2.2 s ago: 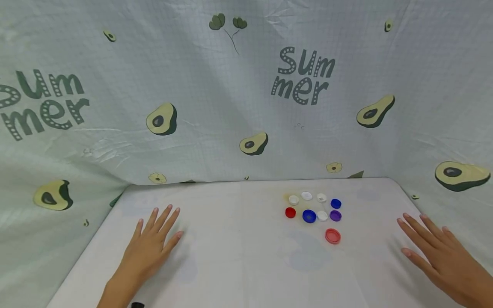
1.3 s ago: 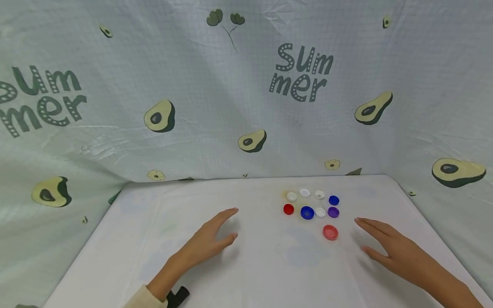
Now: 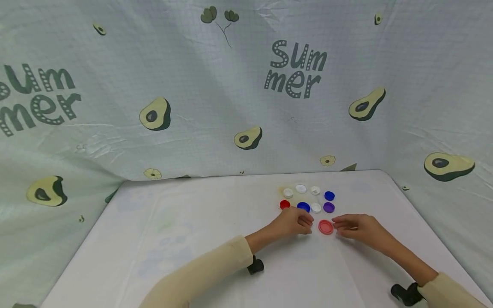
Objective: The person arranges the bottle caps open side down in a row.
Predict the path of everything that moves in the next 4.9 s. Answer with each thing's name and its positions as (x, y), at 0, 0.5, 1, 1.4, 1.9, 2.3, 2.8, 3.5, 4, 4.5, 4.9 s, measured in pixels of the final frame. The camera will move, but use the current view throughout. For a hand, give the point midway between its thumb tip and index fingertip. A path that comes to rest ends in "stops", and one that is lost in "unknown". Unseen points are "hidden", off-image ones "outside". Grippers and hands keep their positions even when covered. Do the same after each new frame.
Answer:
pink bottle cap: (326, 227) (326, 228) (327, 228) (326, 231) (313, 226) (293, 220) (272, 213) (256, 202) (255, 195) (248, 193) (232, 190)
left hand: (309, 227) (318, 229) (320, 228) (320, 229) (305, 225) (288, 220) (267, 214) (248, 199) (249, 197) (241, 194) (226, 192)
right hand: (331, 229) (326, 231) (327, 231) (327, 233) (314, 228) (296, 222) (274, 215) (259, 206) (257, 198) (248, 195) (231, 191)

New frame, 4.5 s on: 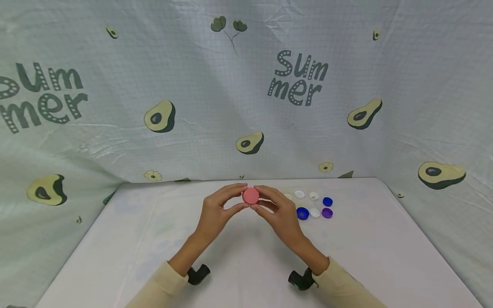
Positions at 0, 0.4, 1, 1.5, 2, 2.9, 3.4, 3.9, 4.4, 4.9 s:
pink bottle cap: (250, 196) (234, 193) (216, 188) (209, 190) (207, 194) (206, 202) stops
left hand: (244, 197) (228, 195) (211, 190) (205, 191) (203, 195) (202, 203) (200, 204) (216, 201) (256, 205) (267, 206)
right hand: (250, 198) (233, 194) (214, 190) (208, 191) (207, 195) (206, 201) (211, 201) (249, 198) (281, 204) (288, 210)

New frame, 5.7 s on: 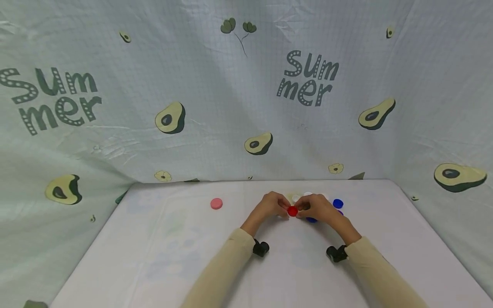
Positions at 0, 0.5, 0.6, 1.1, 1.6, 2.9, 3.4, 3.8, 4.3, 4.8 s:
red bottle cap: (293, 210) (292, 210) (293, 209) (292, 205) (285, 210) (264, 197) (256, 197) (250, 198) (245, 200) (238, 198)
left hand: (285, 212) (287, 211) (288, 210) (287, 207) (280, 210) (259, 196) (250, 198) (245, 199) (239, 201) (233, 200)
right hand: (292, 212) (292, 210) (293, 210) (292, 207) (285, 212) (262, 198) (254, 198) (248, 199) (243, 201) (236, 200)

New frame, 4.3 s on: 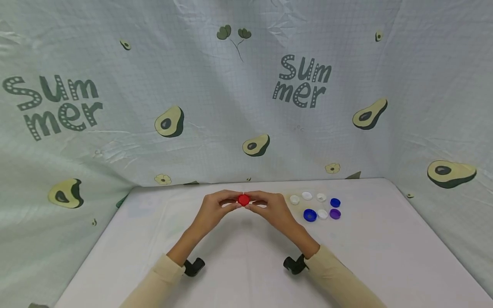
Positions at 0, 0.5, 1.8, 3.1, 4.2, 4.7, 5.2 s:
red bottle cap: (243, 200) (237, 198) (226, 201) (220, 204) stops
left hand: (238, 201) (232, 200) (221, 202) (215, 205) (263, 215) (282, 221) (282, 209)
right hand: (242, 201) (235, 200) (225, 202) (220, 204) (307, 208) (321, 214) (310, 205)

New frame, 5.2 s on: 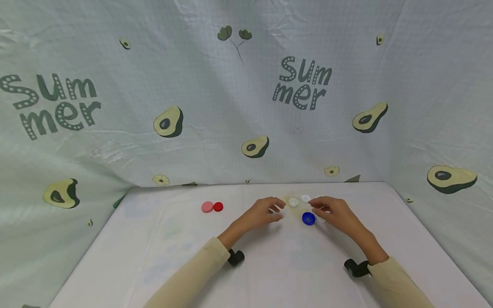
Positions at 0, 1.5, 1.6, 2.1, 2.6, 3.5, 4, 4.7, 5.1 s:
white bottle cap with blue logo: (293, 202) (293, 202) (292, 202) (289, 204) (285, 204) (274, 199) (272, 195) (261, 197) (256, 197)
left hand: (281, 212) (288, 202) (288, 201) (284, 203) (280, 205) (269, 199) (266, 196) (256, 199) (252, 198)
right hand: (309, 208) (292, 204) (292, 203) (288, 206) (283, 208) (276, 202) (272, 197) (261, 199) (257, 199)

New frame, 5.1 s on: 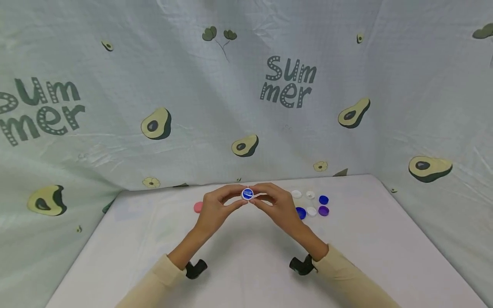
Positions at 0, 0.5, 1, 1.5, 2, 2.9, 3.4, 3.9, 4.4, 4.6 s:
white bottle cap with blue logo: (247, 194) (236, 196) (228, 196) (223, 198) (220, 200) (220, 198) (220, 201) stops
left hand: (243, 196) (231, 198) (224, 198) (219, 200) (216, 202) (216, 200) (215, 204) stops
right hand: (249, 197) (236, 199) (227, 198) (222, 199) (218, 202) (217, 200) (218, 204) stops

